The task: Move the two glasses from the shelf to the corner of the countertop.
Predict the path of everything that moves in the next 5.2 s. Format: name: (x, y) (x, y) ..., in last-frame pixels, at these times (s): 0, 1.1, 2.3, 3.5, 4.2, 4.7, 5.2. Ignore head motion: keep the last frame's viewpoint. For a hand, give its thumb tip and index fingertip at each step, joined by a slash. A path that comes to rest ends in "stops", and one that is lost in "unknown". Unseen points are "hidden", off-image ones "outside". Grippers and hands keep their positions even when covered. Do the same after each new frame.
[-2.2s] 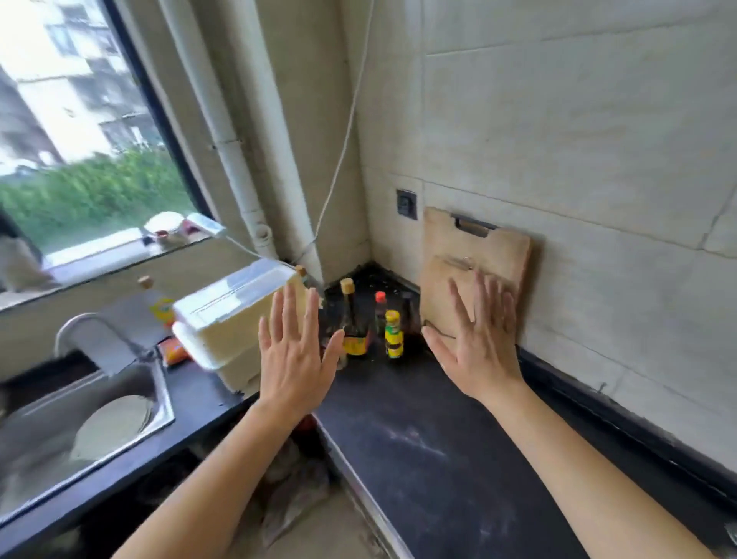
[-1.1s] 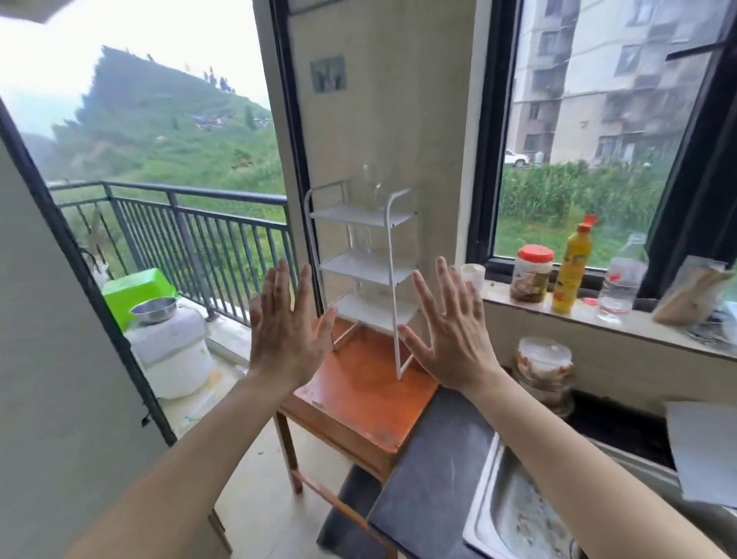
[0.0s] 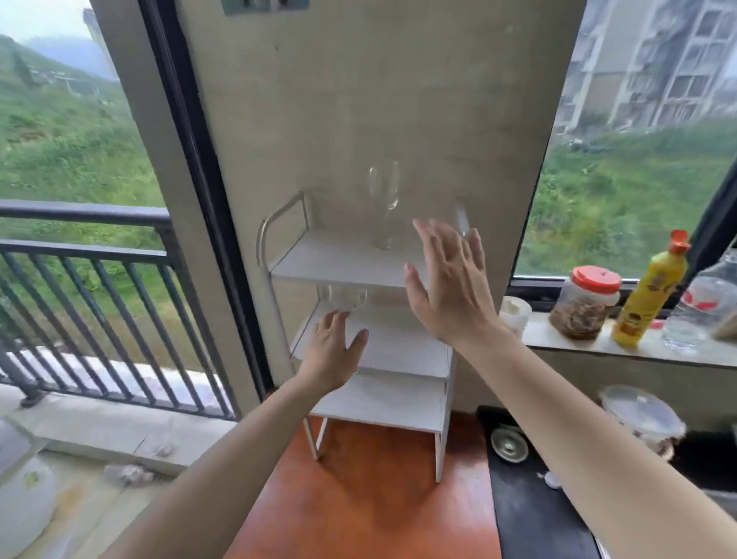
clear stemmed wine glass: (385, 196) (388, 198) outside hidden hidden hidden hidden
smooth clear glass mug: (344, 303) (324, 317) outside hidden hidden hidden hidden
left hand: (364, 330)/(345, 311) (317, 310)/(317, 322) outside unknown
right hand: (410, 266)/(420, 221) (363, 201)/(399, 183) outside unknown

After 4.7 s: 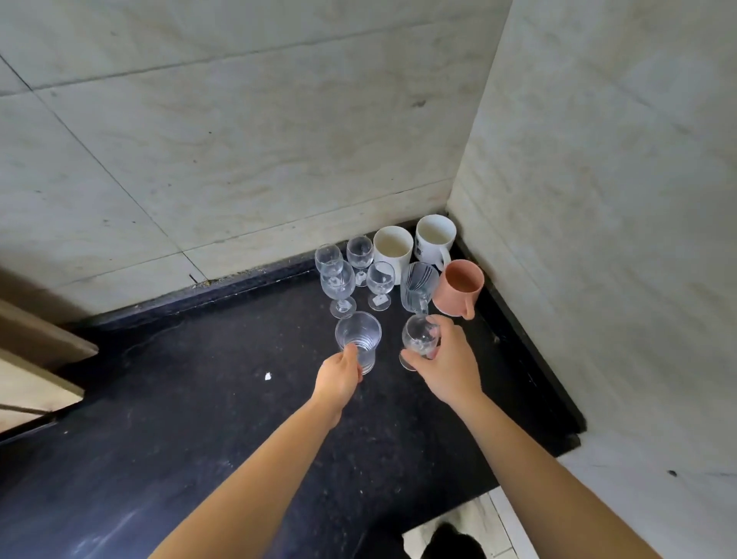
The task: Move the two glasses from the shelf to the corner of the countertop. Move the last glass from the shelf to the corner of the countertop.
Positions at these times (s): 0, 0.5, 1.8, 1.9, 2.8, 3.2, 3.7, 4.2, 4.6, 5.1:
clear stemmed wine glass: (419, 339) (391, 312) hidden hidden hidden hidden hidden hidden hidden hidden
smooth clear glass mug: (359, 339) (356, 321) hidden hidden hidden hidden hidden hidden hidden hidden
left hand: (351, 348)/(358, 374) (351, 326)/(361, 350) unknown
right hand: (400, 352)/(424, 319) (383, 326)/(395, 296) unknown

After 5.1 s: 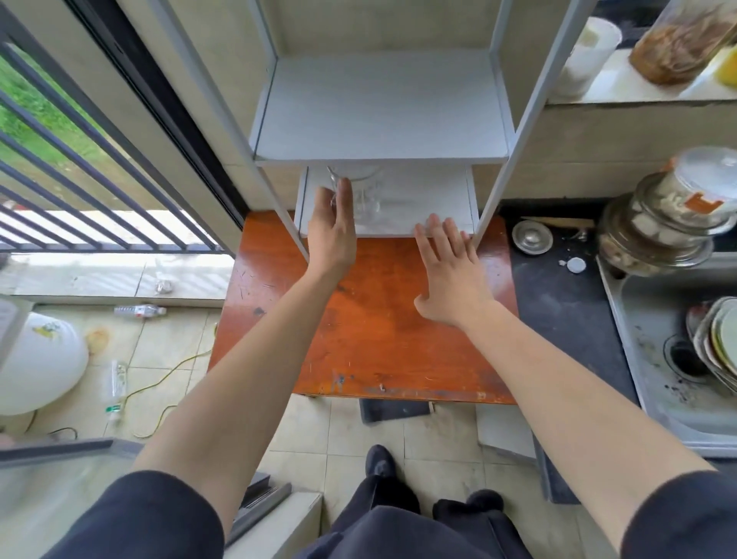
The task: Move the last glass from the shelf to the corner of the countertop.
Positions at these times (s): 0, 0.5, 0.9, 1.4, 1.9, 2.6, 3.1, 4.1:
grid-patterned glass mug: (359, 191) (359, 245) (566, 289) outside hidden hidden hidden hidden
left hand: (347, 180)/(342, 213) (349, 264)/(366, 282) (540, 310)/(542, 344) outside unknown
right hand: (420, 293)/(421, 224) (423, 288)/(436, 239) (624, 382)/(658, 356) outside unknown

